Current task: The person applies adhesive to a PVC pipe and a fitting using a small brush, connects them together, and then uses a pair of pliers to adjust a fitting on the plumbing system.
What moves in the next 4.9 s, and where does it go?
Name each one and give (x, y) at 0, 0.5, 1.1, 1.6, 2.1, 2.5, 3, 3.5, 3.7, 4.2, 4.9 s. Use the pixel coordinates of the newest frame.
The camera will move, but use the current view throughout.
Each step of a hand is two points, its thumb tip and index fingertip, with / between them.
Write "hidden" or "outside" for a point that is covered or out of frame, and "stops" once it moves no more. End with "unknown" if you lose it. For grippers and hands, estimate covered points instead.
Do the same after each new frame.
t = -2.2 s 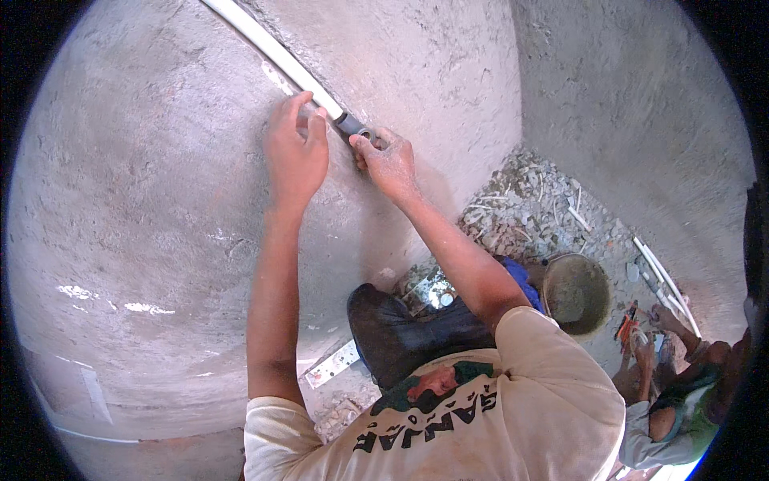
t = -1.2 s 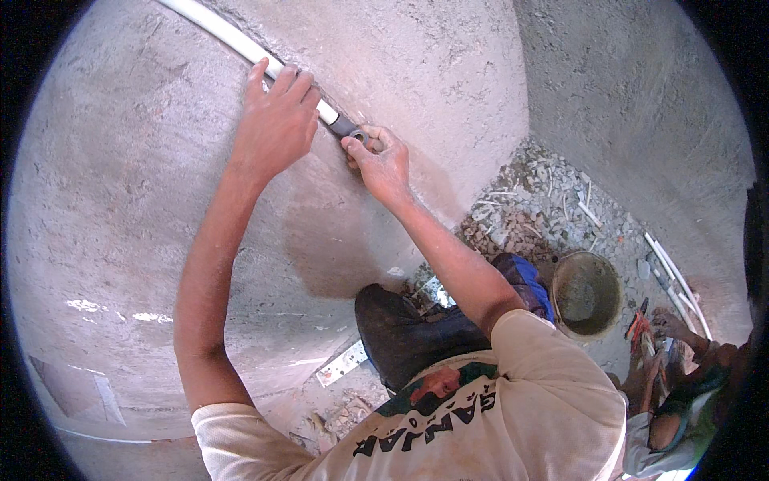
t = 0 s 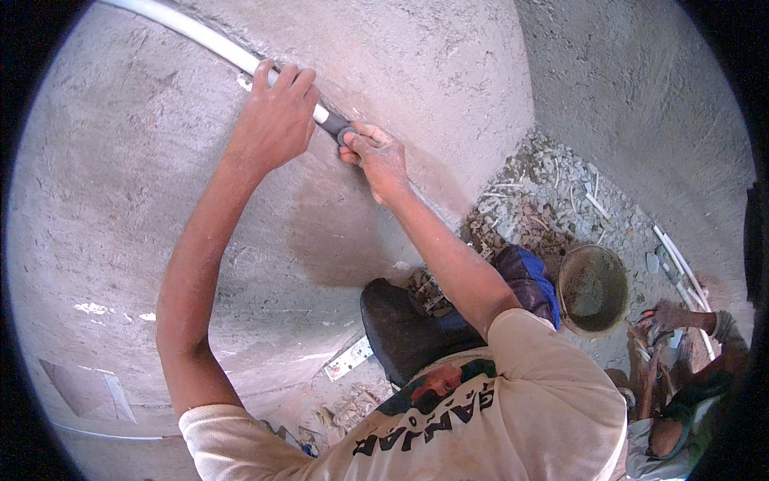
long white PVC pipe: (216, 42) (219, 44) (220, 45) (234, 53) (244, 55) (250, 57) (250, 57) (246, 55) (247, 54) (247, 56) (253, 60)
left hand: (306, 111)/(308, 94) (302, 110)/(304, 95) (303, 110)/(308, 92) (304, 109)/(309, 94) (306, 100)/(306, 87) (307, 101)/(307, 90) (306, 101)/(307, 89) (303, 93)/(299, 86) (303, 93)/(300, 83) (301, 89)/(298, 80) (300, 84)/(296, 80)
right hand: (350, 137)/(350, 128) (350, 135)/(348, 129) (342, 134)/(343, 124) (344, 134)/(343, 124) (331, 141)/(353, 120) (336, 139)/(347, 121) (336, 144)/(351, 118) (364, 120)/(352, 136) stops

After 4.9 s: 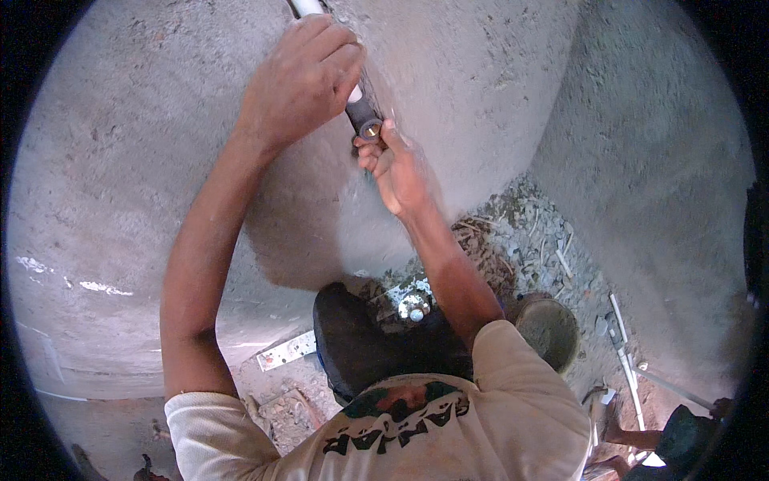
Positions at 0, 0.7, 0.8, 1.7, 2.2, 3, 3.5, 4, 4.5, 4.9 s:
long white PVC pipe: (309, 8) (310, 4) (308, 3) (330, 45) stops
left hand: (356, 60)/(355, 53) (353, 67)/(359, 56) (353, 63)/(356, 51) (346, 301)/(341, 292) (363, 197)/(359, 190) (379, 163)/(384, 155) (347, 306)/(339, 293) (371, 355)/(349, 322) (386, 438)/(380, 413) outside
right hand: (390, 120)/(368, 134) (393, 118)/(368, 131) (390, 120)/(366, 132) (466, 290)/(467, 286) (466, 286)/(468, 283) (468, 286)/(469, 283) (473, 294)/(475, 290) (467, 264)/(467, 267) (406, 303)/(404, 298) (516, 293)/(512, 284)

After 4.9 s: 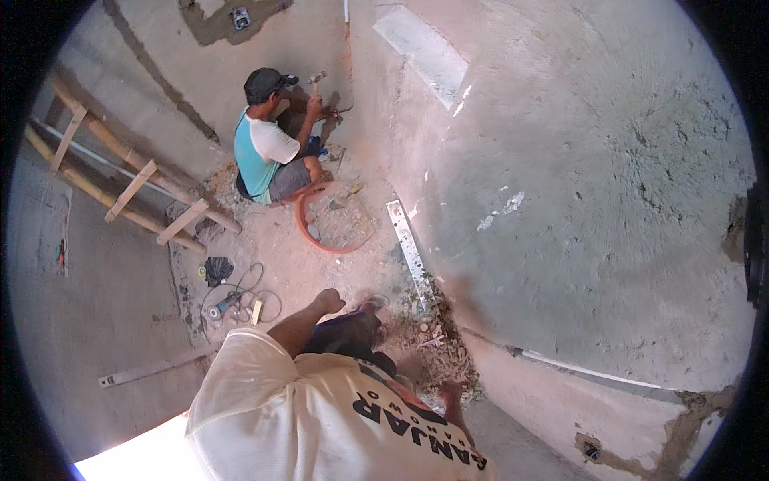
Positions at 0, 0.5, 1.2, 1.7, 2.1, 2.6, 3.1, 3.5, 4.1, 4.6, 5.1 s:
left hand: (344, 306)/(334, 303) (316, 332)/(313, 334) (260, 364)/(261, 364) (280, 361)/(282, 365) (297, 393)/(304, 397) (287, 426)/(294, 426) (265, 428)/(272, 428) (252, 453)/(258, 451) outside outside outside
right hand: (439, 388)/(443, 386) (436, 343)/(442, 341) (337, 305)/(342, 306) (374, 278)/(375, 277) (317, 258)/(319, 255) (233, 326)/(236, 325) (203, 338)/(205, 332) (189, 399)/(190, 395) (180, 430)/(182, 426) (169, 449)/(170, 445) outside

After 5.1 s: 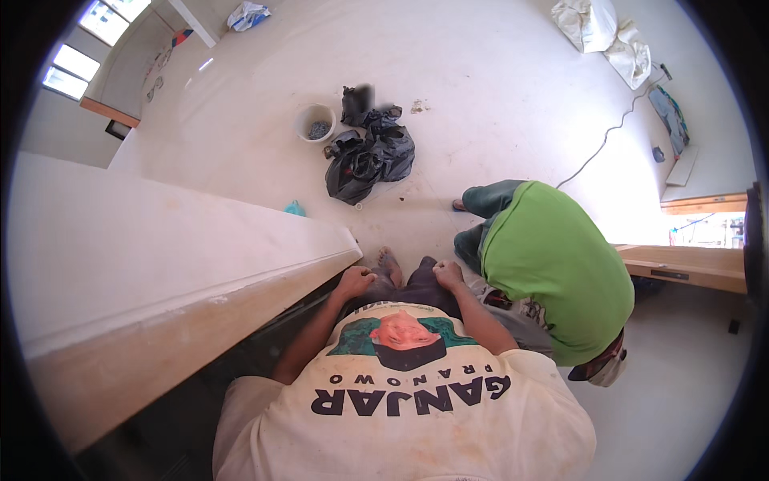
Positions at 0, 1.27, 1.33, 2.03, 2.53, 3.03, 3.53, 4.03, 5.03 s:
left hand: (375, 277)/(371, 275) (383, 208)/(373, 210) (385, 207)/(375, 208) (351, 190)/(346, 197) (318, 168)/(315, 176) (325, 168)/(321, 176) (320, 163)/(317, 170) (359, 175)/(356, 177) (442, 124)/(445, 132)
right hand: (436, 269)/(437, 268) (458, 175)/(460, 179) (457, 174)/(460, 180) (437, 163)/(443, 169) (423, 150)/(428, 154) (421, 147)/(426, 152) (422, 150)/(428, 154) (426, 144)/(431, 148) (455, 108)/(457, 109)

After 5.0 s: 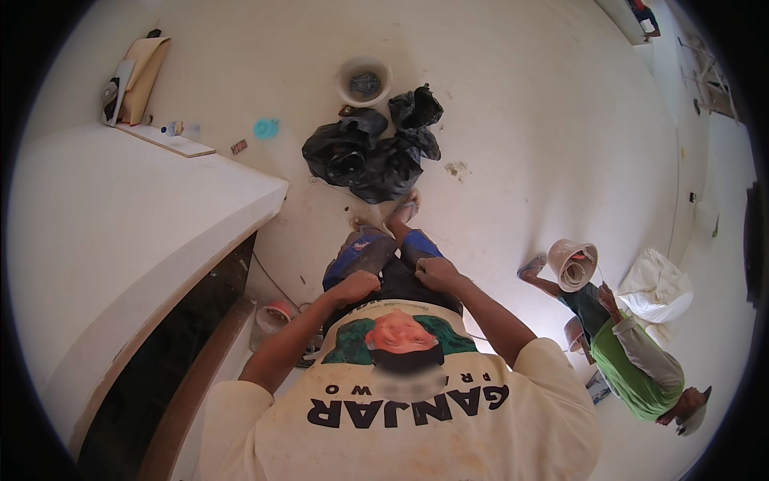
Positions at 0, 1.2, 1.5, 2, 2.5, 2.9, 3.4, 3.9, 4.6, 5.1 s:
small grey pipe plug: hidden hidden hidden hidden hidden hidden hidden (244, 326) (159, 334) (122, 313)
left hand: (376, 286)/(372, 289) (347, 183)/(346, 181) (350, 177)/(347, 173) (352, 175)/(349, 171) (352, 170)/(347, 171) (346, 176)/(338, 175) (366, 281)/(358, 276) (262, 332)/(260, 326) (162, 338)/(163, 333) (123, 316)/(127, 316)
right hand: (418, 275)/(422, 273) (346, 165)/(345, 164) (354, 164)/(354, 163) (361, 165)/(359, 164) (358, 165)/(355, 163) (370, 170)/(370, 162) (350, 249)/(356, 240) (242, 332)/(247, 321) (158, 336)/(160, 332) (123, 317)/(120, 312)

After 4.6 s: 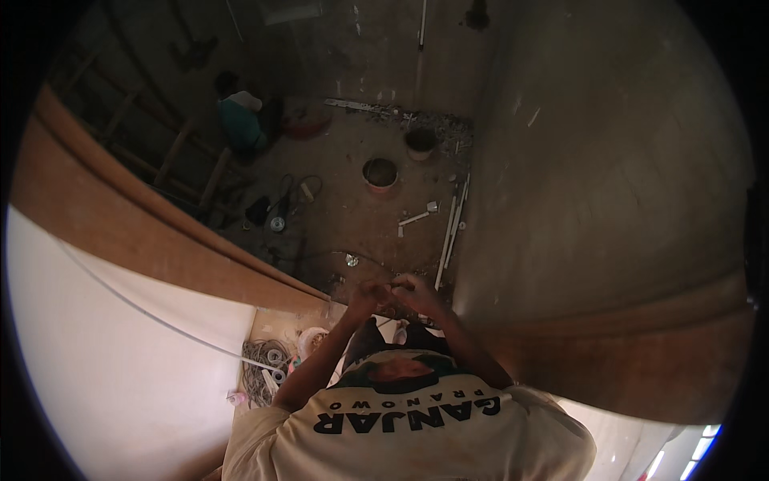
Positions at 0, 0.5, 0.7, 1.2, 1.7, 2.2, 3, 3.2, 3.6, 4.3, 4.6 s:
small grey pipe plug: (392, 286) (383, 182) (365, 153) (351, 120) (346, 85) (333, 71) (345, 59) (370, 54) (406, 52) (423, 51) (423, 50)
left hand: (386, 291)/(390, 289) (375, 178)/(375, 186) (359, 149)/(357, 156) (345, 115)/(344, 119) (344, 84)/(344, 88) (330, 71)/(331, 74) (345, 57)/(344, 61) (365, 52)/(363, 55) (380, 53)/(379, 54) (397, 80)/(398, 83) (392, 83)/(392, 85)
right hand: (395, 289)/(394, 287) (382, 185)/(384, 177) (363, 155)/(365, 151) (350, 123)/(353, 121) (348, 83)/(350, 83) (332, 72)/(334, 72) (346, 57)/(348, 58) (367, 53)/(371, 55) (405, 52)/(409, 54) (422, 52)/(426, 52) (423, 51)/(426, 51)

